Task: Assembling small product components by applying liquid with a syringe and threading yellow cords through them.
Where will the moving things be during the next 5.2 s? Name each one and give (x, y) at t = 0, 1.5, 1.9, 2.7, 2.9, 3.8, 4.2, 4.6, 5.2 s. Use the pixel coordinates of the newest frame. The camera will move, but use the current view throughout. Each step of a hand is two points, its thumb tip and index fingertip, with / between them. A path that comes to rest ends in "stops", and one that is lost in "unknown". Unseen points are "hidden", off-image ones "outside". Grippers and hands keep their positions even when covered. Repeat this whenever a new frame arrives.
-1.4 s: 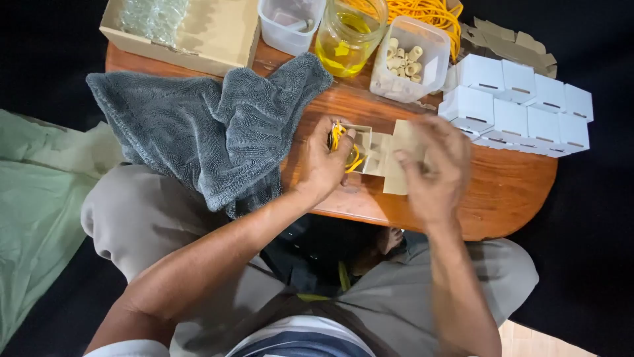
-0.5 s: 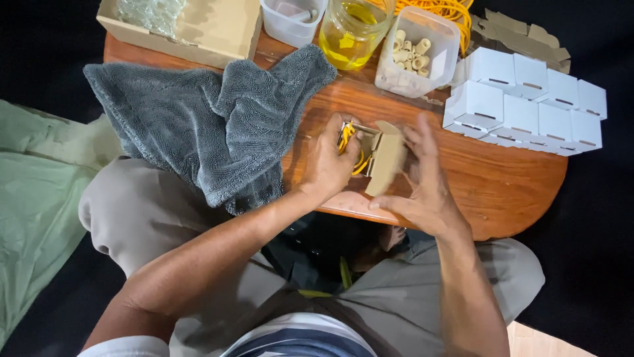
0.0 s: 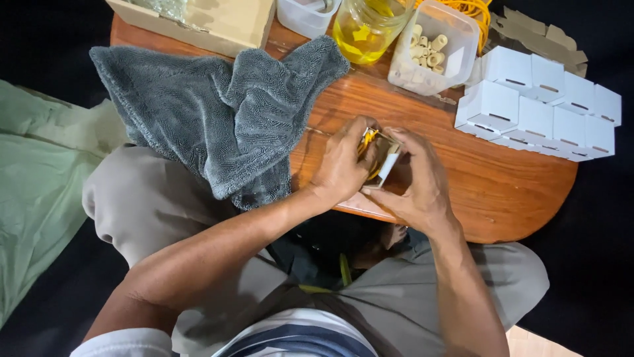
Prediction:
small white cardboard box: (381, 161) (392, 158) (391, 158) (403, 149) (402, 149) (399, 152) (400, 150) (404, 149) (396, 150)
small bottle with yellow cord: (369, 147) (370, 148) (370, 149) (385, 147) (383, 146) (387, 154) stops
left hand: (372, 143)/(377, 129) (376, 135)/(378, 127) (377, 135)/(380, 129) (389, 170)/(404, 113) (383, 167)/(400, 114) (382, 172)/(405, 119) (378, 170)/(396, 114) stops
right hand: (362, 191)/(392, 132) (371, 185)/(410, 127) (371, 183)/(407, 127) (387, 178)/(427, 122) (389, 178)/(426, 122) (391, 182)/(421, 123) (391, 181)/(422, 121) (394, 175)/(425, 120) (391, 180)/(417, 120)

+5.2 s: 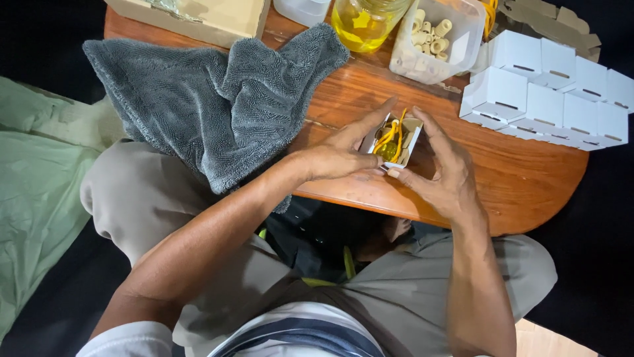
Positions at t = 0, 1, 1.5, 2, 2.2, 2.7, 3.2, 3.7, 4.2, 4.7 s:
small white cardboard box: (396, 141) (395, 141) (394, 143) (388, 143) (388, 144) (388, 147) (387, 148) (382, 146) (381, 142) (392, 151)
left hand: (382, 165)/(396, 102) (394, 168)/(406, 114) (402, 172)/(403, 111) (401, 165)/(395, 109) (400, 162)/(396, 109) (391, 154)/(401, 111) (385, 150)/(401, 113) (398, 155)/(399, 115) (369, 120)/(374, 140) (400, 153)/(406, 119)
right hand: (392, 171)/(418, 109) (394, 169)/(413, 110) (392, 174)/(415, 112) (381, 174)/(403, 120) (379, 172)/(398, 123) (378, 172)/(399, 123) (378, 172)/(397, 126) (360, 181)/(400, 108) (357, 162)/(376, 119) (383, 164)/(391, 129)

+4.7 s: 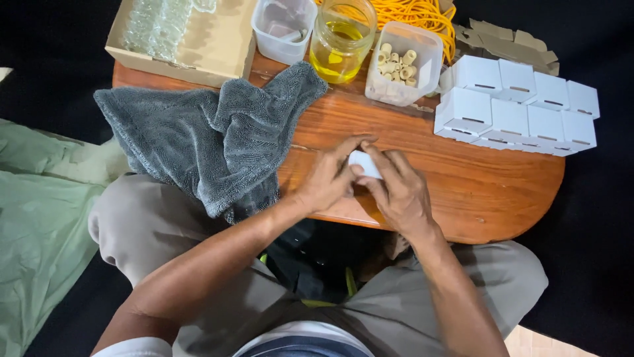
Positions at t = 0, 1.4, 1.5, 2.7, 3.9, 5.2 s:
small white cardboard box: (365, 166) (395, 156) (412, 158) (453, 146) (454, 137) (454, 137)
left hand: (371, 167)/(377, 137) (334, 138)/(349, 138) (334, 141)/(348, 133) (354, 153)/(361, 148) (345, 122)/(354, 124) (302, 106)/(300, 108)
right hand: (361, 179)/(365, 147) (411, 158)/(411, 133) (426, 158)/(425, 137) (431, 152)/(479, 143) (466, 22)/(461, 10) (287, 28)/(288, 38)

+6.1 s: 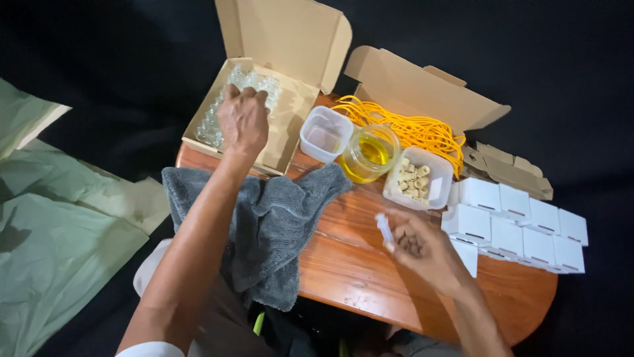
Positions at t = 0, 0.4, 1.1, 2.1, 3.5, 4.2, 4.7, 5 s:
plastic syringe: (384, 230) (322, 122) (324, 135) stops
small clear glass bottle: hidden hidden (352, 216) (336, 185) (327, 198) (338, 199) (346, 210) (361, 212)
grey fluffy towel: (263, 226) (263, 226) (263, 226) (263, 226) (239, 219) (240, 220) (237, 220) (249, 223)
left hand: (265, 108)/(259, 106) (266, 98)/(262, 96) (360, 192)/(358, 206) (345, 194)/(348, 176) (333, 203)/(333, 195) (341, 211)/(340, 195) (352, 219)/(359, 205) (366, 221)/(367, 202)
right hand: (390, 251)/(382, 214) (334, 135)/(336, 135) (479, 165)/(475, 168) (345, 204)/(360, 186) (338, 192)/(339, 185) (362, 183)/(347, 200) (340, 193)/(343, 177) (333, 198)/(331, 190)

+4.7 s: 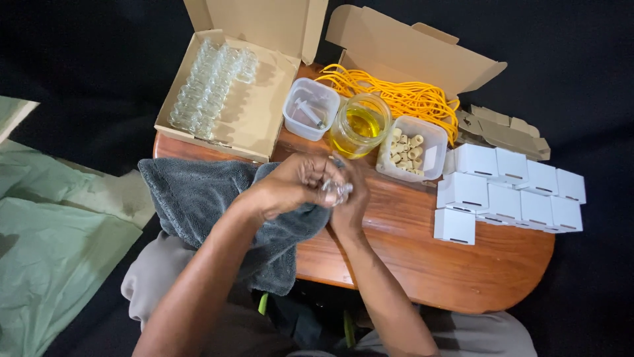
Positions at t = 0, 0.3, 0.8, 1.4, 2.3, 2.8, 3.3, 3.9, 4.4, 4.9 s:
plastic syringe: (308, 111) (308, 111) (308, 111) (336, 109) (378, 106) (368, 112) hidden hidden hidden (386, 101)
small clear glass bottle: (337, 190) (353, 191) (348, 178) (341, 171) (361, 194) stops
grey fluffy towel: (226, 208) (244, 206) stops
left hand: (344, 199)/(351, 183) (359, 200)/(358, 180) (353, 186)/(353, 170) (345, 198)/(354, 189) (367, 123)/(372, 107) (357, 117)/(363, 114) (350, 115)/(351, 110) (356, 114)/(352, 102) (361, 116)/(350, 114) (380, 117)/(369, 114)
right hand: (330, 173)/(332, 155) (324, 179)/(321, 170) (344, 140)/(344, 134) (312, 98)/(312, 103) (379, 104)/(385, 100) (383, 111)/(383, 105) (376, 115)/(387, 122) (380, 114)/(386, 113) (391, 107)/(393, 101) (414, 87)/(419, 89)

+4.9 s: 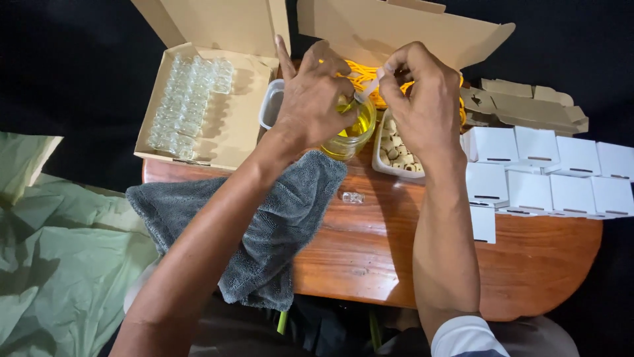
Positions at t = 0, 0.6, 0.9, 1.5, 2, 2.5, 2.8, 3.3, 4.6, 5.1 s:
plastic syringe: (367, 91) (365, 84) (386, 79) (417, 112) (425, 210) (430, 214) (428, 216) (425, 216) (422, 223) (421, 224)
small clear glass bottle: (353, 198) (353, 198) (353, 198) (360, 206) (376, 234) (383, 240) stops
left hand: (362, 109)/(352, 107) (355, 107)/(348, 98) (347, 162)/(334, 146) (363, 209)/(364, 197) (384, 243)/(381, 229) (387, 248)/(387, 238) stops
right hand: (387, 72)/(392, 73) (357, 102)/(367, 50) (380, 90)/(401, 23) (412, 112)/(458, 73) (428, 219)/(445, 184) (426, 215)/(480, 181) (425, 217)/(476, 181) (422, 218)/(471, 182) (416, 228)/(458, 191) (415, 228)/(457, 191)

